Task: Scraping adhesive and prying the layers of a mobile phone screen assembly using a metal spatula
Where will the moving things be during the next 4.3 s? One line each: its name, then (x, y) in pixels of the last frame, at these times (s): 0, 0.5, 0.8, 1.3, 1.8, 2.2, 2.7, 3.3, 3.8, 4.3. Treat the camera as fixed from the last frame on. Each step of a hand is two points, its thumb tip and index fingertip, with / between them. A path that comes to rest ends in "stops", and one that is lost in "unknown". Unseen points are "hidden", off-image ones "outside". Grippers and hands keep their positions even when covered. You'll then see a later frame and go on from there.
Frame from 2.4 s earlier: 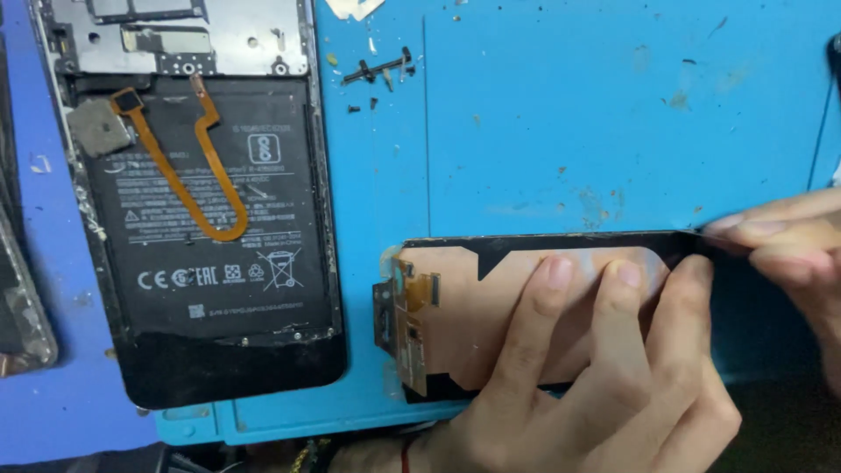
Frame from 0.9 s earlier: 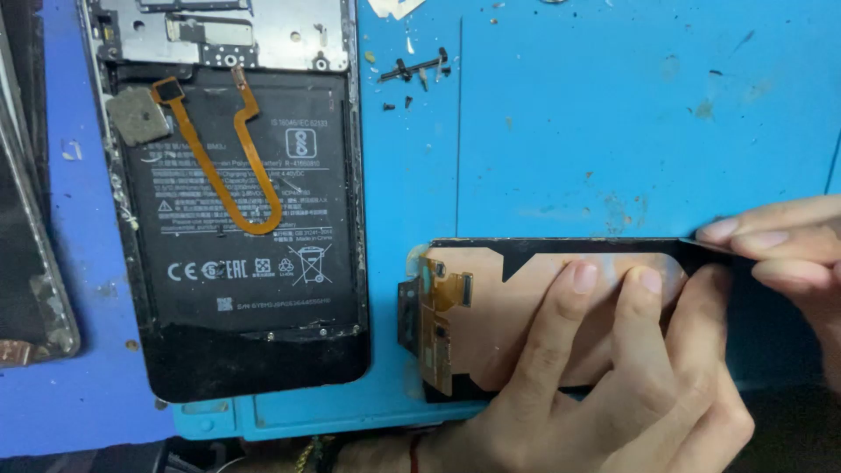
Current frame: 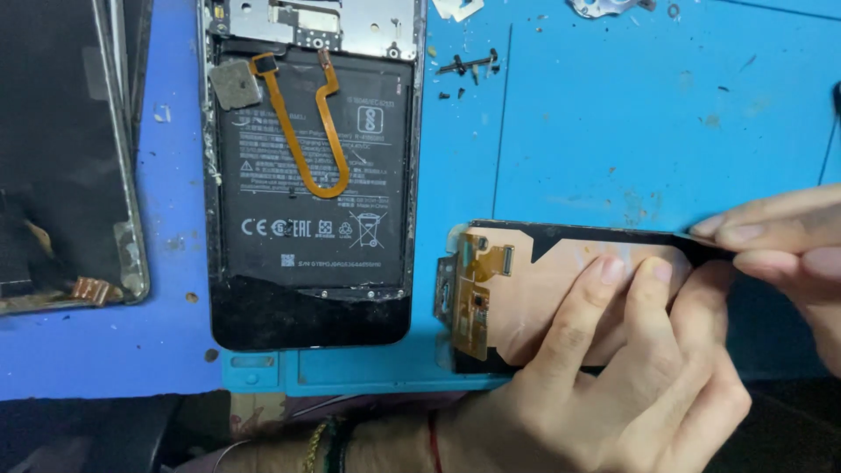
thin metal scraper blade: (696, 239) (670, 231) (665, 230) (668, 234) (702, 238) (631, 234) (629, 234) (626, 234) (639, 238) hidden
left hand: (724, 338)/(685, 336) (714, 333)/(681, 331) (727, 346)/(685, 342) (721, 340)/(686, 338) (719, 346)/(686, 340) (719, 351)/(698, 319) (705, 363)/(694, 331) (679, 382)/(667, 343) (646, 386)/(657, 327) (660, 364)/(658, 320)
right hand: (767, 251)/(784, 250) (747, 236)/(748, 241) (737, 235)/(719, 243) (736, 246)/(744, 249) (748, 252)/(748, 240) (721, 255)/(738, 246) unknown

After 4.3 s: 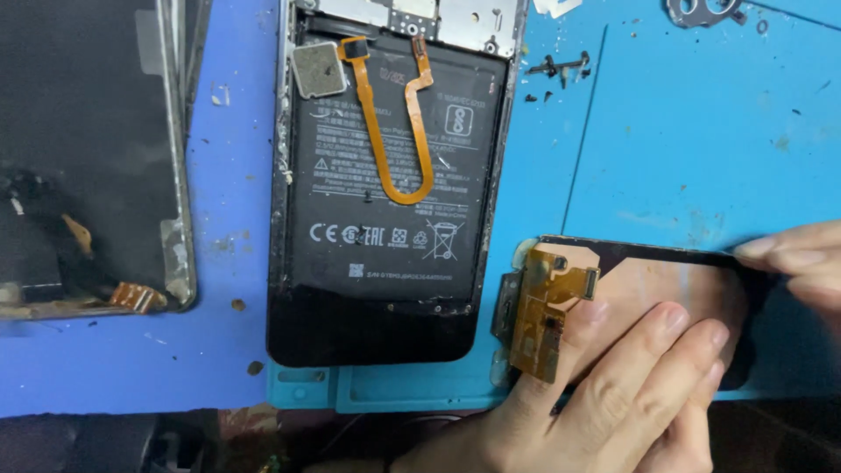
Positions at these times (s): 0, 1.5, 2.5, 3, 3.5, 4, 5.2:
thin metal scraper blade: hidden (725, 259) (710, 254) (703, 252) (719, 254) (702, 251) (695, 249)
left hand: (714, 387)/(717, 344) (712, 390)/(711, 362) (726, 373)/(709, 361) (736, 399)/(714, 375) (734, 395)/(704, 383) (727, 406)/(697, 381) (733, 404)/(707, 364)

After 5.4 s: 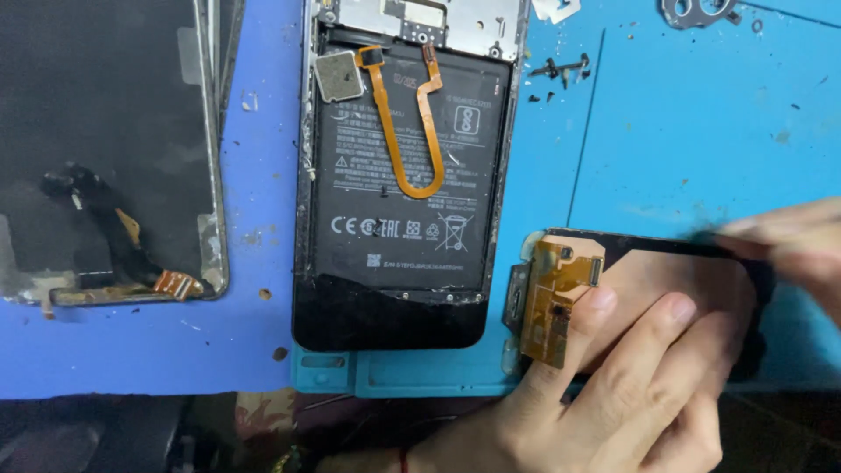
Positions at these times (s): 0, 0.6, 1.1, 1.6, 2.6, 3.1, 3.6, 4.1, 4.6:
thin metal scraper blade: (731, 240) (700, 250) (715, 247) (702, 244) (674, 238) (697, 241) (694, 242) (644, 239) (613, 234)
left hand: (725, 388)/(695, 366) (730, 374)/(717, 348) (725, 370)/(710, 352) (733, 371)/(712, 354) (732, 380)/(704, 354) (727, 378)/(700, 362) (733, 387)/(708, 367) (742, 405)/(705, 374) (737, 404)/(697, 360)
right hand: (783, 240)/(736, 236) (772, 264)/(749, 276) (785, 251)/(752, 257) (777, 258)/(791, 261) (751, 253)/(772, 252) (750, 254)/(777, 250) (756, 257)/(742, 259) (709, 252)/(739, 253) (692, 260)/(717, 248)

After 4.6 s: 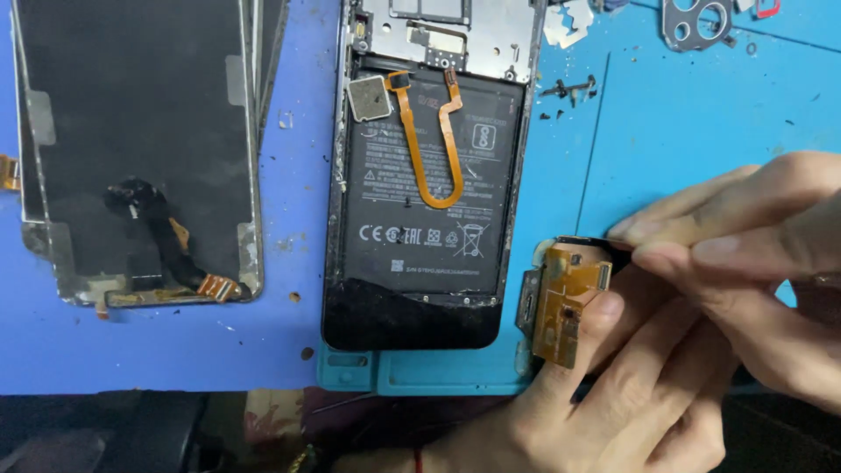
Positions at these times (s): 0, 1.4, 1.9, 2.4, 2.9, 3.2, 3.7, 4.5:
copper-backed phone screen assembly: (657, 315) (705, 315) (705, 310) (703, 306) (702, 302) (704, 300) (708, 298) (702, 302)
thin metal scraper blade: (615, 242) (711, 264) (740, 272) (667, 260) (714, 258) (709, 257) (713, 249) (693, 246)
left hand: (733, 400)/(695, 359) (747, 390)/(761, 360) (739, 406)/(753, 355) (763, 366)/(749, 325) (724, 384)/(740, 346) (728, 381)/(744, 343) (742, 383)/(747, 345) (743, 378)/(744, 347)
right hand: (690, 266)/(712, 255) (778, 286)/(765, 269) (788, 286)/(763, 275) (749, 278)/(717, 268) (772, 264)/(760, 264) (774, 271)/(773, 272) (779, 276)/(777, 268) (763, 261)/(790, 252)

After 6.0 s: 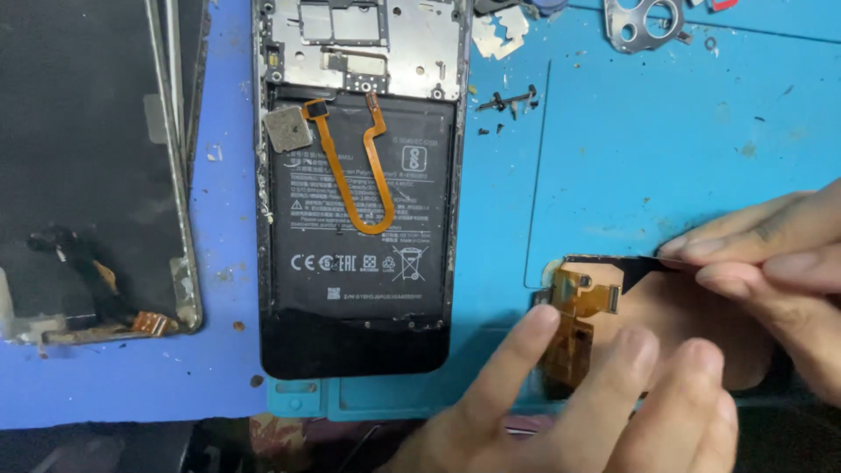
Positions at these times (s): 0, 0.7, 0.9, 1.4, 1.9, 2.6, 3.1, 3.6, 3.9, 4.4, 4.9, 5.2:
copper-backed phone screen assembly: (668, 327) (669, 329) (667, 329) (659, 329) (657, 330) (652, 326) (652, 333) (652, 330) (651, 334) (650, 330) (641, 330) (648, 329)
thin metal scraper blade: (668, 260) (684, 266) (705, 270) (688, 266) (675, 265) (682, 261) (661, 265) (649, 259) (663, 264) (658, 261) (662, 255) (694, 260)
left hand: (725, 445)/(725, 395) (686, 398)/(693, 361) (678, 403)/(688, 359) (685, 394)/(674, 359) (678, 393)/(680, 356) (685, 397)/(662, 345) (677, 384)/(663, 361) (666, 387)/(665, 363) (679, 387)/(667, 357) (670, 387)/(664, 361) (659, 391)/(652, 362) (675, 391)/(663, 361)
right hand: (715, 263)/(711, 266) (748, 279)/(763, 277) (755, 281)/(737, 277) (747, 282)/(743, 277) (745, 281)/(748, 280) (737, 273)/(708, 266) (742, 279)/(748, 278) (729, 277)/(739, 277) (733, 271)/(731, 273) (725, 273)/(718, 278) (740, 274)/(729, 276) (767, 266)/(740, 274)

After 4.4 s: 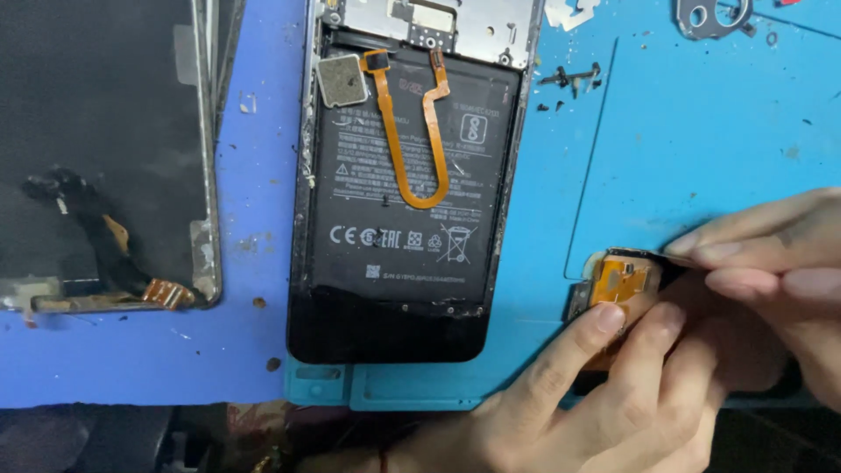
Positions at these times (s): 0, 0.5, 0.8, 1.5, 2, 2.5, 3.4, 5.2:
copper-backed phone screen assembly: (696, 323) (688, 323) (691, 323) (694, 319) (695, 320) (688, 323) (692, 328) (676, 328)
thin metal scraper blade: (674, 259) (678, 253) (704, 260) (692, 253) (670, 253) (652, 248) (657, 250) (689, 245)
left hand: (715, 382)/(712, 355) (706, 385)/(700, 355) (715, 386)/(710, 355) (709, 377)/(706, 352) (701, 393)/(711, 352) (703, 408)/(709, 354) (695, 403)/(694, 359) (688, 414)/(697, 361)
right hand: (741, 273)/(736, 277) (755, 275)/(748, 276) (776, 269)/(749, 276) (753, 283)/(761, 269) (731, 259)/(717, 268) (710, 257)/(687, 265) (721, 261)/(698, 267) (720, 223)/(737, 198)

